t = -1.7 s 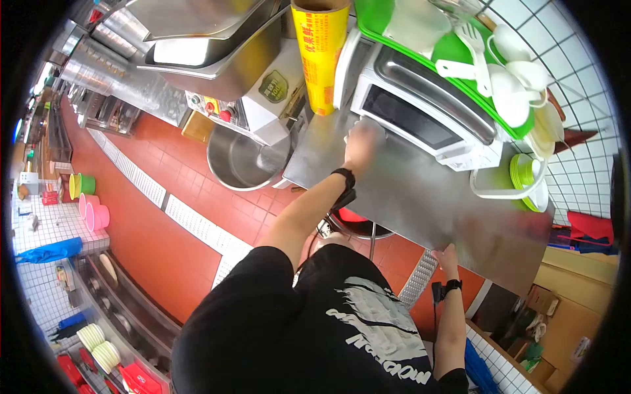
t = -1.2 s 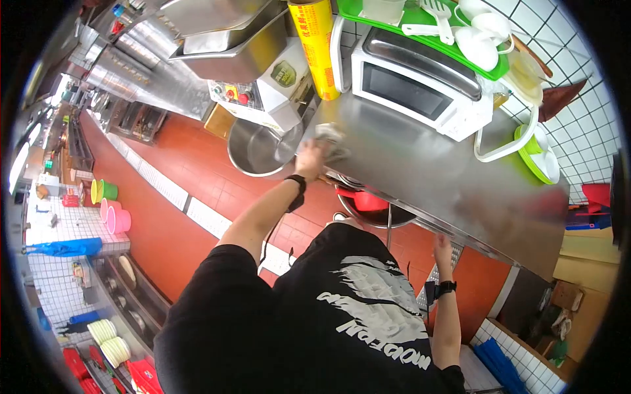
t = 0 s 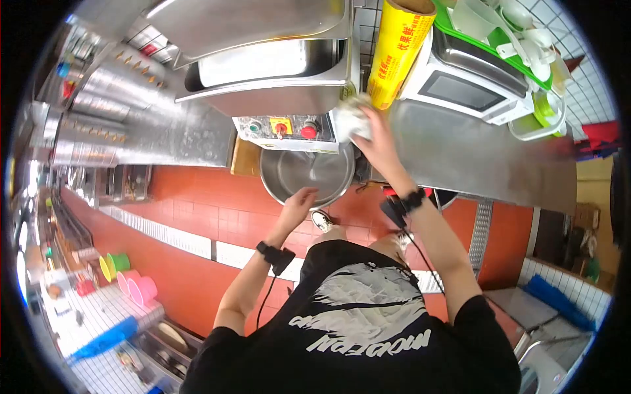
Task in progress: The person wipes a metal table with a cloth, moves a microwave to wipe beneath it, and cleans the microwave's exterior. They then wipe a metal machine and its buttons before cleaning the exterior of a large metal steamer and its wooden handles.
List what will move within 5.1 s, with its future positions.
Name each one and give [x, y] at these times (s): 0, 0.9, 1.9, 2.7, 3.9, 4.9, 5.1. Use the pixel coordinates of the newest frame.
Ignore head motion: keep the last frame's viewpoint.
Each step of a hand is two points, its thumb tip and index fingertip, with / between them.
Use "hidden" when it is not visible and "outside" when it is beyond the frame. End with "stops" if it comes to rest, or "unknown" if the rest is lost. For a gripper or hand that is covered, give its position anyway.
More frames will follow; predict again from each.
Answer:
grey-white cleaning cloth: [351, 119] [373, 126] [343, 150] [291, 156] [248, 165] [251, 146] [210, 129]
left hand: [315, 195]/[318, 190] [236, 149]/[232, 136] [240, 138]/[234, 121] [231, 143]/[234, 120] [210, 151]/[216, 143] [238, 140]/[238, 143] [202, 125]/[201, 121]
right hand: [352, 134]/[363, 108] [375, 134]/[381, 118] [345, 160]/[352, 135] [296, 164]/[297, 156] [246, 160]/[254, 148] [336, 195]/[335, 194] [352, 185]/[349, 184]

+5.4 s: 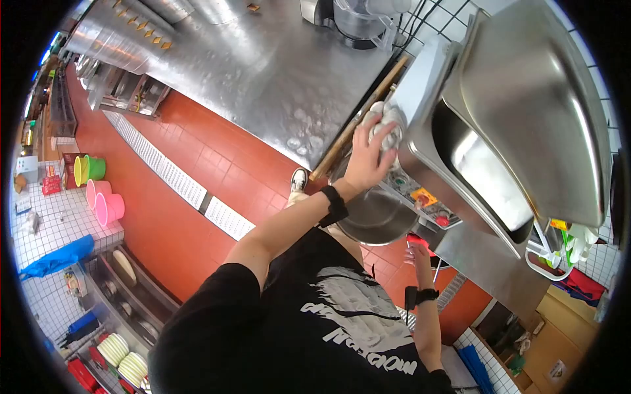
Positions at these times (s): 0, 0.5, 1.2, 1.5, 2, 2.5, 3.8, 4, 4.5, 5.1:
grey-white cleaning cloth: [385, 126] [404, 85] [424, 73] [431, 69] [377, 88] [414, 50] [366, 79] [383, 80] [381, 91] [347, 155]
left hand: [393, 151]/[393, 124] [409, 99]/[413, 77] [445, 58]/[444, 39] [425, 80]/[429, 58] [375, 83]/[370, 72] [422, 46]/[413, 45] [362, 77]/[360, 65] [378, 82]/[378, 67] [383, 90]/[383, 78] [342, 153]/[345, 139]
right hand: [414, 247]/[410, 245] [380, 255]/[379, 249] [336, 300]/[336, 298] [359, 285]/[359, 282] [359, 283]/[360, 278] [333, 298]/[336, 294] [397, 269]/[397, 262] [411, 270]/[410, 264] [406, 297]/[406, 293] [391, 281]/[392, 276]

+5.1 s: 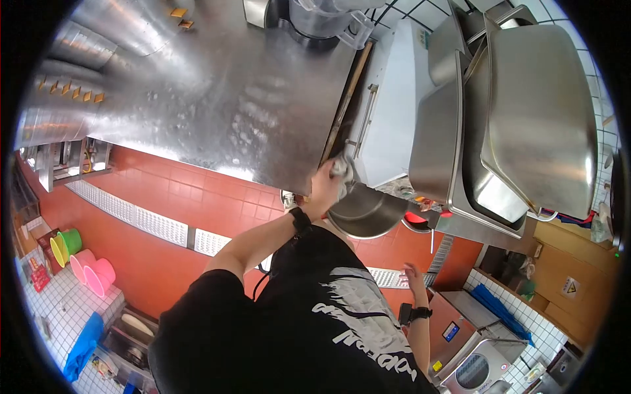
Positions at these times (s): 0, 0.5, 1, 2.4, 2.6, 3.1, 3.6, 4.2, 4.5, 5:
grey-white cleaning cloth: [342, 173] [359, 176] [376, 186] [477, 228] [495, 230] [489, 230] [509, 203] [517, 215] [494, 236] [538, 217]
left hand: [337, 173]/[335, 157] [356, 169]/[353, 152] [376, 188]/[373, 168] [491, 239]/[500, 234] [491, 237]/[499, 232] [499, 244]/[515, 238] [502, 237]/[508, 226] [502, 236]/[511, 228] [506, 238]/[516, 233] [506, 241]/[518, 238]
right hand: [406, 268]/[405, 262] [416, 248]/[415, 242] [429, 242]/[427, 234] [459, 237]/[468, 232] [491, 231]/[511, 232] [481, 236]/[497, 229] [501, 205]/[518, 198] [508, 217]/[524, 213] [497, 233]/[507, 222] [547, 204]/[559, 189]

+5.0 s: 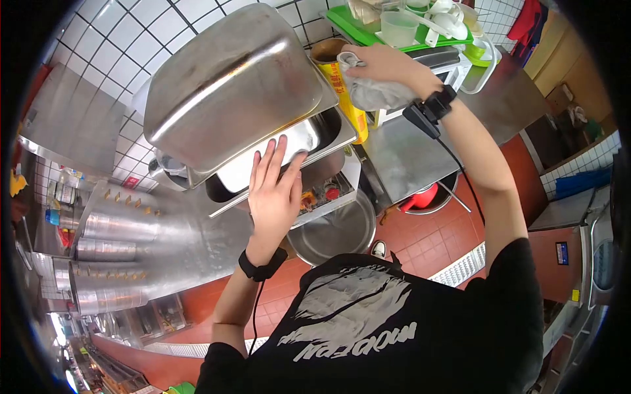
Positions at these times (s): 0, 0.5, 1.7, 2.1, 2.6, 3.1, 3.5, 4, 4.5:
grey-white cleaning cloth: [373, 89] [363, 92] [354, 81] [256, 182] [279, 170] [249, 187] [179, 251] [207, 154] [195, 205]
left hand: [294, 173]/[302, 154] [293, 176]/[299, 155] [204, 201]/[190, 187] [211, 200]/[187, 187] [206, 202]/[182, 187] [187, 223]/[181, 207] [178, 248]/[177, 237] [199, 155]/[200, 145] [181, 200]/[184, 188]
right hand: [351, 73]/[339, 48] [339, 71]/[346, 51] [361, 69]/[371, 47] [276, 183]/[245, 176] [299, 175]/[265, 167] [264, 188]/[236, 176] [191, 252]/[170, 249] [250, 200]/[236, 192] [236, 189]/[219, 181]

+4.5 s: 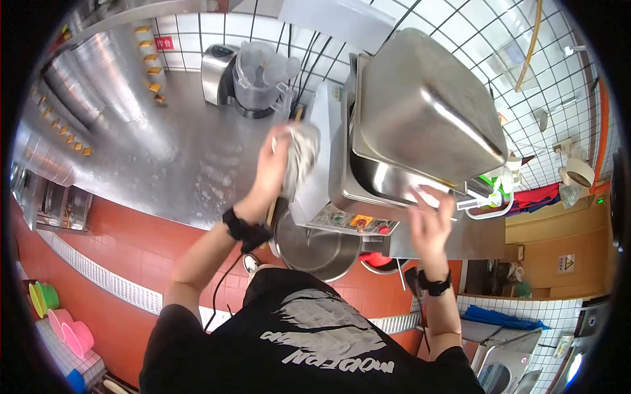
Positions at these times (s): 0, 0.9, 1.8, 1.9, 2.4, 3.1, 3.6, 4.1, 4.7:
grey-white cleaning cloth: [300, 156] [448, 156] [467, 216] [473, 213] [447, 176] [490, 187] [502, 137] [480, 104] [515, 148]
left hand: [290, 136]/[297, 127] [436, 171]/[457, 152] [464, 211]/[471, 177] [478, 214]/[482, 186] [481, 115]/[477, 102] [494, 114]/[479, 103] [487, 114]/[481, 103] [492, 120]/[485, 107] [483, 99]/[482, 74]
right hand: [414, 205]/[415, 190] [486, 156]/[499, 134] [448, 237]/[493, 195] [447, 219]/[489, 191] [443, 206]/[440, 196] [482, 196]/[495, 185] [500, 141]/[507, 130] [480, 98]/[481, 84] [513, 163]/[525, 138]

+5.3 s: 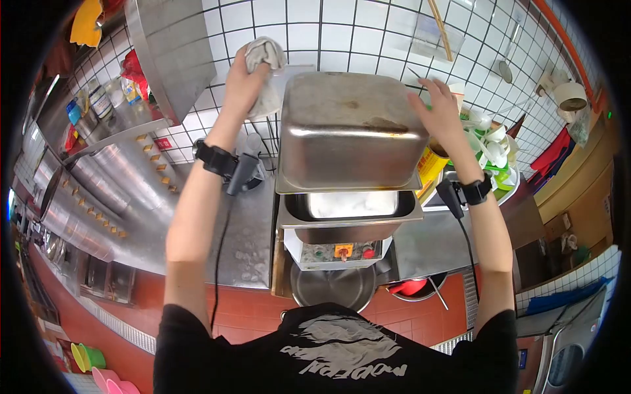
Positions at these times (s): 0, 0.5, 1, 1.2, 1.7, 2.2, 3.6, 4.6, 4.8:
grey-white cleaning cloth: [264, 69] [398, 107] [266, 137] [269, 152] [360, 187] [445, 174] [436, 170] [393, 246] [365, 290]
left hand: [270, 65]/[260, 45] [373, 107]/[400, 92] [264, 103]/[273, 115] [270, 119]/[266, 124] [369, 190]/[361, 180] [448, 171]/[441, 152] [380, 113]/[377, 103] [311, 304]/[309, 295] [287, 300]/[288, 291]
right hand: [407, 96]/[412, 79] [411, 107]/[409, 96] [412, 107]/[406, 99] [412, 107]/[407, 99] [413, 108]/[406, 99] [452, 187]/[467, 154] [441, 168]/[432, 144] [392, 252]/[400, 234] [365, 290]/[369, 273]

